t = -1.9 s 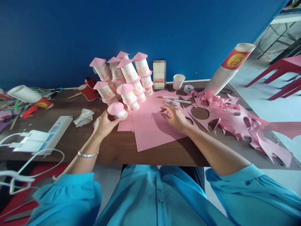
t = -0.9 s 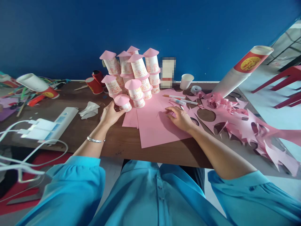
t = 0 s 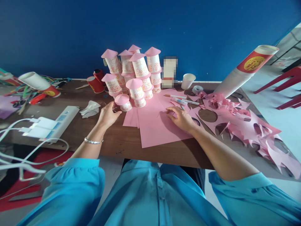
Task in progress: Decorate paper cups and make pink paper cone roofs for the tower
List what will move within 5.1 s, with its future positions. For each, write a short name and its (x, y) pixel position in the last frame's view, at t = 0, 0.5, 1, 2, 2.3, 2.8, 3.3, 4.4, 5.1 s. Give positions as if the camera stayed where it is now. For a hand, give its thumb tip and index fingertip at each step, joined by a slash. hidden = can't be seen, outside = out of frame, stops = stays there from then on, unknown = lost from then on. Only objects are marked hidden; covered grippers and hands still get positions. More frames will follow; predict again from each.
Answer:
large pink paper sheet: (160, 124) (160, 124) (160, 124) (160, 124) (160, 124) (160, 124) (160, 124) (166, 122) (160, 122)
left hand: (120, 112)/(119, 105) (122, 112)/(117, 108) (127, 108)/(120, 105) (127, 107)/(123, 105) (127, 106)/(123, 104) (123, 109)/(121, 104) (152, 126)/(156, 120) (146, 141)/(151, 138) (126, 132)/(133, 128)
right hand: (167, 115)/(165, 110) (167, 115)/(165, 111) (168, 116)/(164, 111) (168, 115)/(165, 111) (168, 115)/(165, 111) (167, 115)/(165, 111) (169, 112)/(165, 109) (190, 123)/(185, 120) (192, 122)/(185, 120)

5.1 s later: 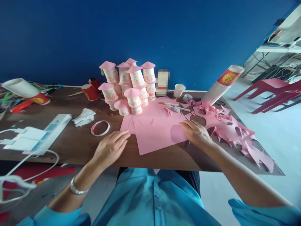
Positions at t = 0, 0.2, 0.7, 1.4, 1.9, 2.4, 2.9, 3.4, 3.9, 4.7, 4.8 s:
thin tape ring: (100, 128) (101, 127) (113, 126) (148, 135) (147, 136) (147, 136) (147, 136) (147, 136) (151, 136) (152, 134) (152, 133)
black-handled scissors: (189, 126) (189, 126) (188, 129) (177, 122) (185, 125) stops
large pink paper sheet: (157, 129) (157, 129) (157, 129) (157, 129) (160, 126) (160, 128) (166, 126) stops
left hand: (124, 139)/(131, 135) (107, 135)/(110, 128) (115, 135)/(118, 135) (146, 146)/(150, 142) (140, 151)/(139, 156) (138, 154)/(136, 160) (140, 151)/(140, 156) (140, 139)/(138, 142) (141, 130)/(143, 128) (144, 130)/(145, 129) (150, 128)/(151, 128)
right hand: (186, 127)/(179, 126) (198, 137)/(186, 135) (192, 128)/(190, 131) (176, 125)/(174, 121) (188, 141)/(184, 143) (176, 142)/(175, 137) (183, 141)/(184, 136) (180, 138)/(178, 134) (161, 141)/(162, 146) (175, 123)/(172, 124) (180, 114)/(178, 116)

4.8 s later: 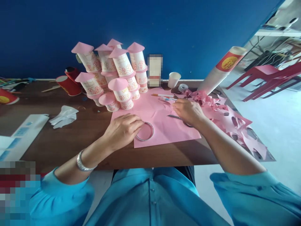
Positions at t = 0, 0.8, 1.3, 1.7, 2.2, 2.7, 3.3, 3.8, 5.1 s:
white marker with orange end: (174, 99) (161, 106) (165, 99) (171, 96) (172, 97) (170, 98) (170, 98) (170, 98) (168, 100)
left hand: (142, 125)/(143, 125) (149, 108)/(148, 103) (150, 108)/(149, 107) (149, 110)/(154, 109) (153, 152)/(160, 142) (140, 139)/(143, 138) (134, 138)/(138, 132) (149, 148)/(156, 138) (159, 166)/(154, 132)
right hand: (174, 107)/(173, 109) (160, 107)/(161, 106) (171, 92)/(172, 97) (176, 90)/(176, 95) (177, 91)/(177, 96) (175, 92)/(174, 98) (174, 93)/(173, 97) (173, 94)/(174, 98) (172, 96)/(172, 99)

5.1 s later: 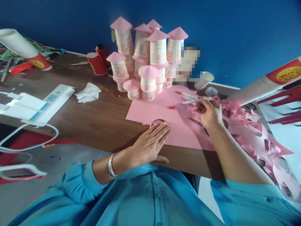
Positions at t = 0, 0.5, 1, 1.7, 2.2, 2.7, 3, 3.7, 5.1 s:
white marker with orange end: (196, 100) (195, 100) (195, 101) (195, 101) (195, 101) (195, 101) (195, 101) (194, 101) (151, 114)
left hand: (169, 165)/(170, 130) (177, 180)/(179, 141) (174, 173)/(174, 135) (174, 174)/(174, 136) (172, 166)/(172, 130) (171, 165)/(171, 131) (171, 165)/(171, 131) (171, 163)/(172, 132) (172, 161)/(171, 132)
right hand: (202, 97)/(199, 101) (201, 97)/(199, 101) (200, 97)/(198, 101) (200, 98)/(198, 100) (200, 97)/(199, 101) (199, 97)/(198, 102) (199, 97)/(198, 102) (199, 97)/(197, 102) (144, 112)/(153, 114)

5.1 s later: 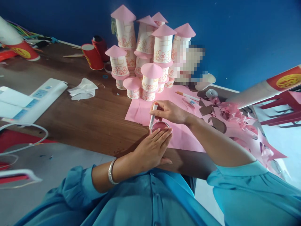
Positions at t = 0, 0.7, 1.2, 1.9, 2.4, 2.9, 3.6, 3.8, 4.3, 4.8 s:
white marker with orange end: (153, 116) (155, 114) (169, 113) (185, 132) (188, 144) (202, 138) (181, 130) (181, 128) (189, 130) (187, 141)
left hand: (172, 163)/(172, 134) (171, 161)/(172, 134) (170, 161)/(174, 134) (168, 157)/(174, 136) (168, 157)/(176, 134) (168, 156)/(176, 134) (164, 142)/(174, 129) (161, 138)/(168, 122) (157, 134)/(165, 125) (157, 134)/(164, 125)
right hand: (146, 114)/(154, 115) (149, 111)/(157, 111) (167, 110)/(170, 111) (185, 132)/(183, 132) (187, 143)/(184, 142) (196, 150)/(188, 142) (179, 137)/(171, 133) (179, 136)/(172, 134) (185, 138)/(179, 128) (186, 143)/(182, 139)

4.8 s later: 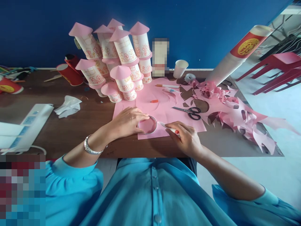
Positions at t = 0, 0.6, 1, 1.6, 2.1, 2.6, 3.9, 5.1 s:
thin tape ring: (147, 124) (147, 124) (147, 124) (148, 124) (148, 125) (148, 125) (123, 115) (121, 126)
white marker with orange end: (168, 127) (164, 140) (153, 147) (144, 145) (140, 141) (137, 138) (175, 87) (177, 79)
left hand: (145, 129)/(150, 119) (145, 130)/(150, 119) (144, 131)/(149, 118) (143, 130)/(149, 119) (144, 129)/(149, 119) (144, 129)/(148, 119) (122, 124)/(121, 106) (135, 108)/(139, 105)
right hand: (168, 130)/(164, 127) (166, 144)/(159, 140) (155, 155)/(151, 154) (146, 155)/(143, 151) (141, 151)/(138, 146) (137, 146)/(134, 140) (183, 83)/(181, 87) (181, 85)/(179, 84)

